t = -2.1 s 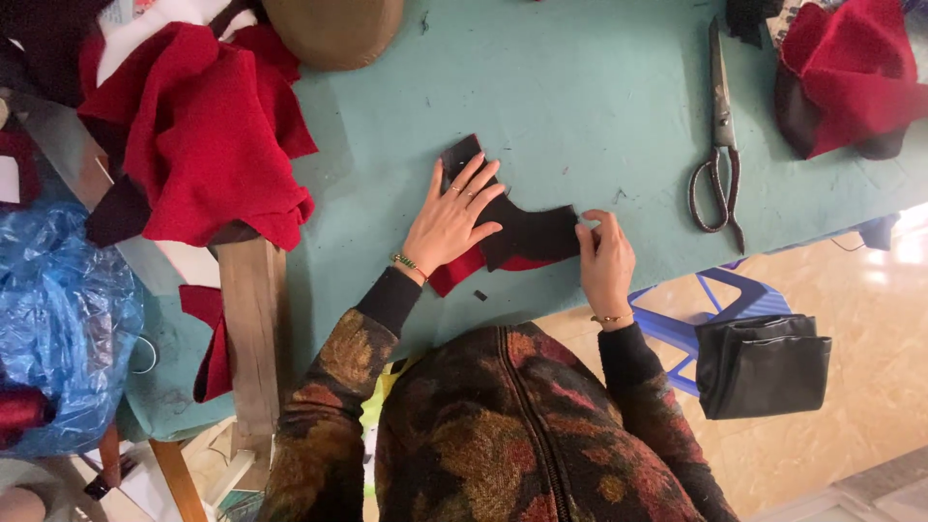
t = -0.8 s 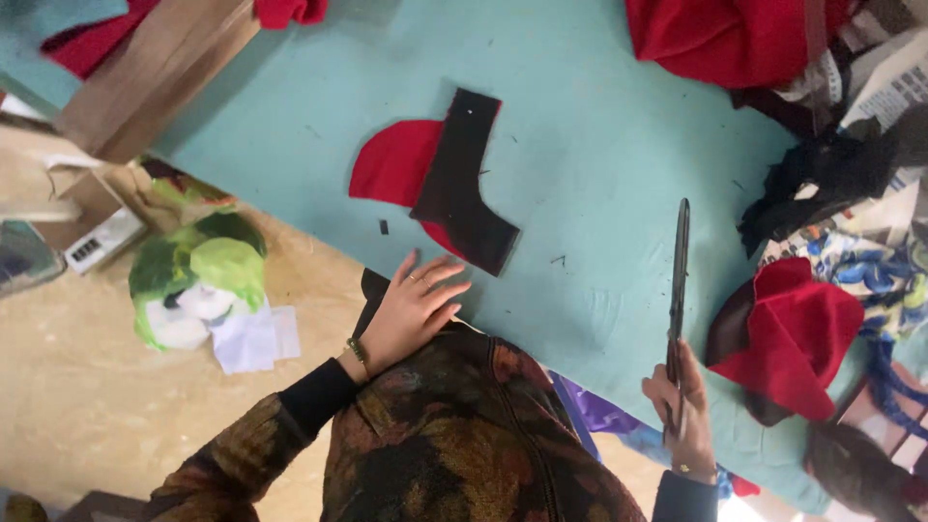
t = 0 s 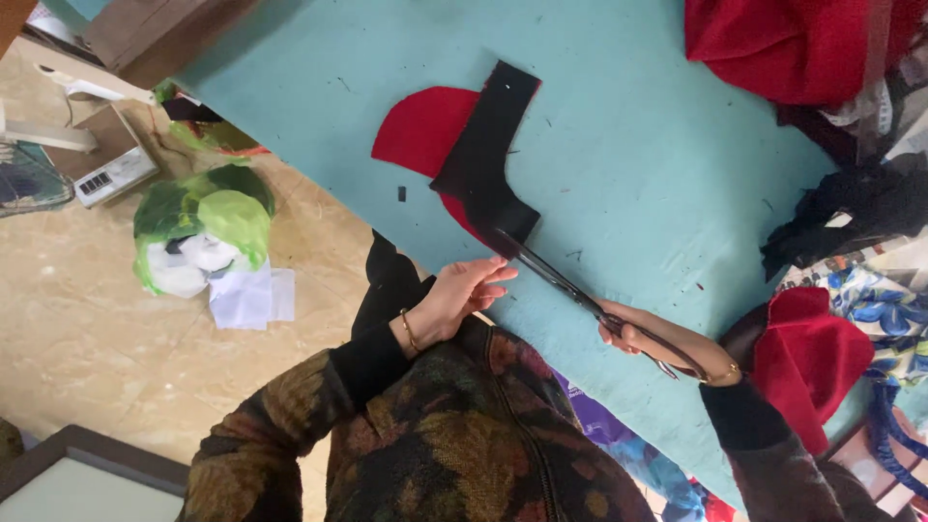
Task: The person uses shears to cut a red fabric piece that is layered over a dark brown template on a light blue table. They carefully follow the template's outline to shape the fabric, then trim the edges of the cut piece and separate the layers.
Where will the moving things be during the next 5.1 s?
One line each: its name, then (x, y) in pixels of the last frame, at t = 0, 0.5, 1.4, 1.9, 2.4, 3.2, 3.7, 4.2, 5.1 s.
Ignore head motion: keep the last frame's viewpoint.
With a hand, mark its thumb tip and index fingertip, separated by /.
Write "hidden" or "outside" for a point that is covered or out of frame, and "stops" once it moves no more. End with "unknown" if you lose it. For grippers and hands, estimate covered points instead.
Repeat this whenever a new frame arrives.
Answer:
large metal shears: (587, 303) (575, 299) (547, 295) (515, 280) (484, 275) (435, 203) (436, 188) (431, 179) (444, 151)
red fabric offcut with thin tail: (420, 129) (420, 129) (420, 129) (420, 129) (442, 107) (439, 129) (442, 117) (422, 124) (425, 126)
left hand: (498, 260)/(506, 264) (500, 250)/(502, 258) (503, 254)/(501, 263) (495, 260)/(494, 271) (434, 151)/(452, 142) (432, 131)/(461, 103) (427, 124)/(457, 92) (456, 68)/(488, 53) (470, 59)/(497, 50)
right hand: (625, 331)/(580, 313) (605, 322)/(567, 295) (564, 309)/(547, 323) (532, 299)/(529, 331) (479, 298)/(482, 305) (421, 241)/(394, 273) (430, 216)/(414, 228) (423, 195)/(402, 217) (433, 160)/(407, 183)

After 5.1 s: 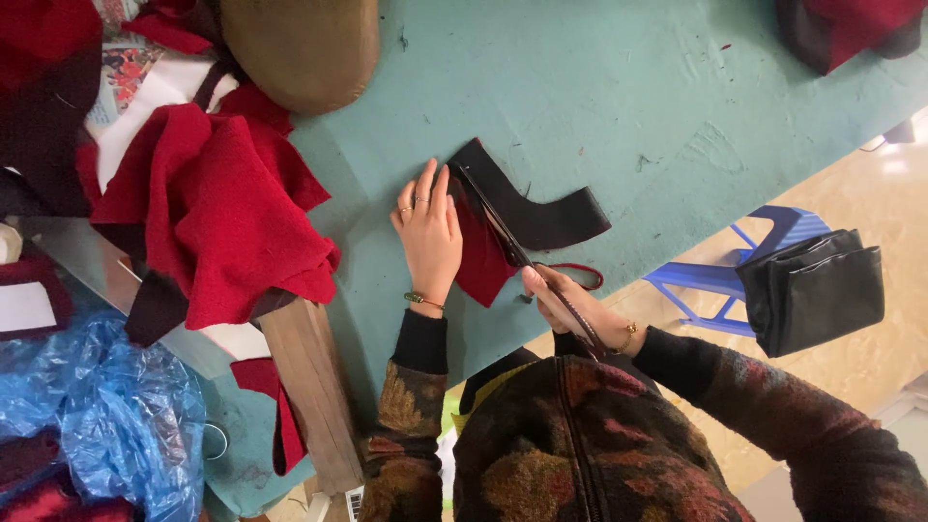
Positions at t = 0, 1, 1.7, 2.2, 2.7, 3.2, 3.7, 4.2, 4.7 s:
large metal shears: (519, 255) (607, 168) (646, 10) (636, 27) stops
dark curved template layered on red fabric: (522, 218) (522, 218) (522, 218) (522, 218) (522, 218) (518, 205) (553, 196) (601, 193) (576, 189)
curved red fabric strip with dark backing: (278, 410) (278, 410) (278, 410) (278, 410) (278, 410) (278, 410) (397, 261) (517, 211) (520, 214)
red fabric offcut with thin tail: (481, 258) (486, 253) (498, 274) (417, 417) hidden hidden hidden hidden hidden
left hand: (444, 198)/(446, 171) (480, 208)/(462, 195) (544, 268)/(536, 262) (393, 441)/(397, 436) (315, 477)/(292, 478) (297, 435)/(268, 457) (439, 309)/(423, 312) (519, 205)/(478, 199) (502, 188)/(485, 191)
right hand: (524, 268)/(527, 295) (607, 194)/(621, 194) (659, 65)/(671, 22) (653, 84)/(666, 36) (567, 193)/(567, 154) (540, 222)/(541, 183) (581, 202)/(580, 188) (626, 162)/(627, 154) (554, 188)/(560, 165)

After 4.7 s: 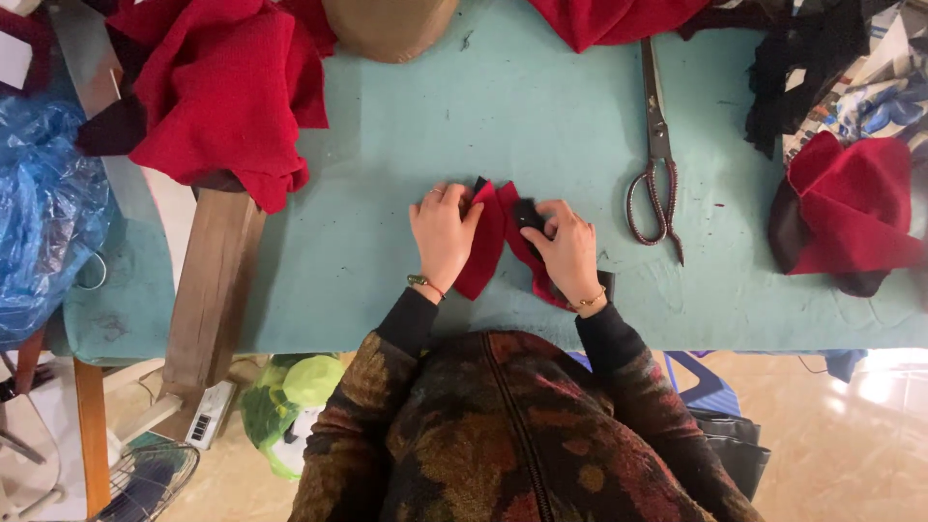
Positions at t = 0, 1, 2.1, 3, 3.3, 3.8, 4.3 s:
dark curved template layered on red fabric: (542, 246) (532, 243) (533, 245) (530, 247) (525, 249) (588, 273) (578, 274)
curved red fabric strip with dark backing: (486, 239) (498, 240) (499, 214) (384, 171) stops
left hand: (481, 207)/(465, 201) (502, 212)/(513, 212) (521, 223)/(526, 214) (325, 215)/(289, 194) (458, 238)/(442, 210) (545, 287)/(555, 273) (558, 280)/(562, 255)
right hand: (523, 233)/(539, 217) (537, 222)/(551, 225) (537, 215)/(543, 223) (515, 196)/(525, 193) (500, 211)/(512, 192) (676, 243)/(707, 248) (681, 328)/(688, 324)

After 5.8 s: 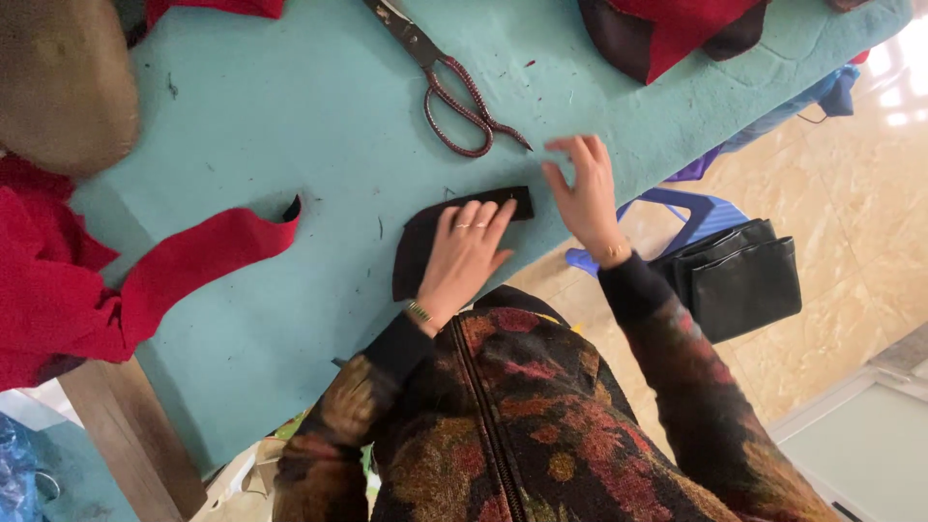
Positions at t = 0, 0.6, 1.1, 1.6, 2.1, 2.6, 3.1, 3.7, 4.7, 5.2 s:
large metal shears: (423, 51) (428, 52) (636, 135) (633, 203) (607, 193) (603, 191) (604, 188) (586, 188) (580, 93) (528, 95)
left hand: (504, 250)/(508, 203) (519, 251)/(518, 209) (513, 255)/(502, 208) (513, 256)/(501, 210) (501, 251)/(480, 210) (500, 252)/(480, 212) (501, 252)/(480, 212) (497, 249)/(477, 212) (484, 238)/(468, 204) (472, 234)/(459, 221)
right hand: (543, 165)/(546, 147) (484, 118)/(469, 73) (637, 175)/(612, 151) (673, 221)/(639, 222) (641, 209)/(653, 209) (635, 207)/(627, 207) (634, 202)/(664, 195) (617, 202)/(609, 197) (593, 139)/(618, 107) (563, 138)/(560, 82)

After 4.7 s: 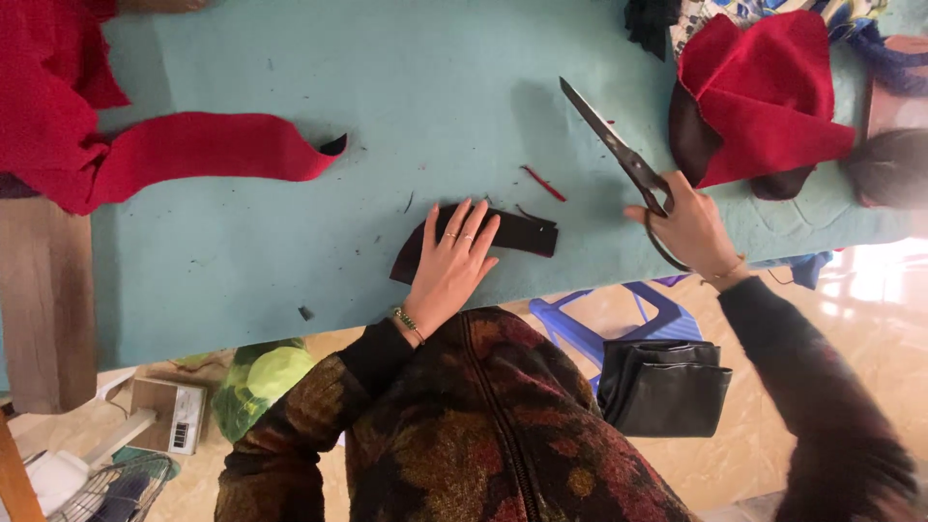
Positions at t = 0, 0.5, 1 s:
large metal shears: (635, 167) (594, 147) (573, 176)
dark curved template layered on red fabric: (455, 228) (474, 238) (252, 161)
left hand: (497, 255)/(498, 217) (488, 246)/(482, 228) (258, 157)/(177, 121)
right hand: (626, 212)/(657, 194) (603, 198)/(623, 149) (497, 202)/(498, 157)

